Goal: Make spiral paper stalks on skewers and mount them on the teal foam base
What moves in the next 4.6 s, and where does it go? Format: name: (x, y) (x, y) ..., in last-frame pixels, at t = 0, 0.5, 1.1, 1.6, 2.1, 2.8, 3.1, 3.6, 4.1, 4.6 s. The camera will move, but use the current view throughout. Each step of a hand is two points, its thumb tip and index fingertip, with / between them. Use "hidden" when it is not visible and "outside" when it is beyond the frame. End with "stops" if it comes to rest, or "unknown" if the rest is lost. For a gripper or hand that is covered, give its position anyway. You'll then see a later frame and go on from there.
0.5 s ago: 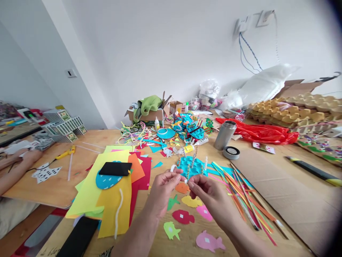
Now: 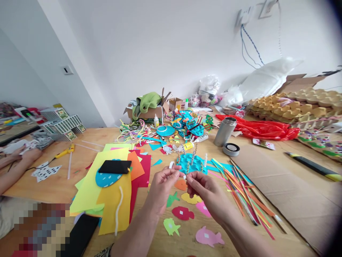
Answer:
white adhesive tape strip: (172, 165) (170, 165) (161, 160) (164, 161) (164, 162) (165, 162) (165, 162) (167, 170) (179, 170) (187, 175)
small white adhesive square: (184, 176) (185, 176) (188, 189) (190, 196) hidden hidden hidden hidden (192, 199) (192, 199)
left hand: (180, 172)/(185, 175) (181, 172)/(186, 172) (174, 167)/(176, 164) (176, 169)/(178, 166) (177, 170)/(178, 167) (176, 170)/(179, 167) (176, 170)/(179, 167) (176, 169)/(176, 171) (179, 174)/(177, 165) (189, 183)/(189, 171)
right hand: (187, 175)/(187, 182) (187, 174)/(189, 182) (191, 185)/(195, 190) (195, 196)/(198, 199) (194, 195)/(197, 200) (194, 194)/(195, 199) (194, 194)/(195, 200) (193, 195)/(198, 197) (194, 187)/(197, 195) (191, 178)/(194, 186)

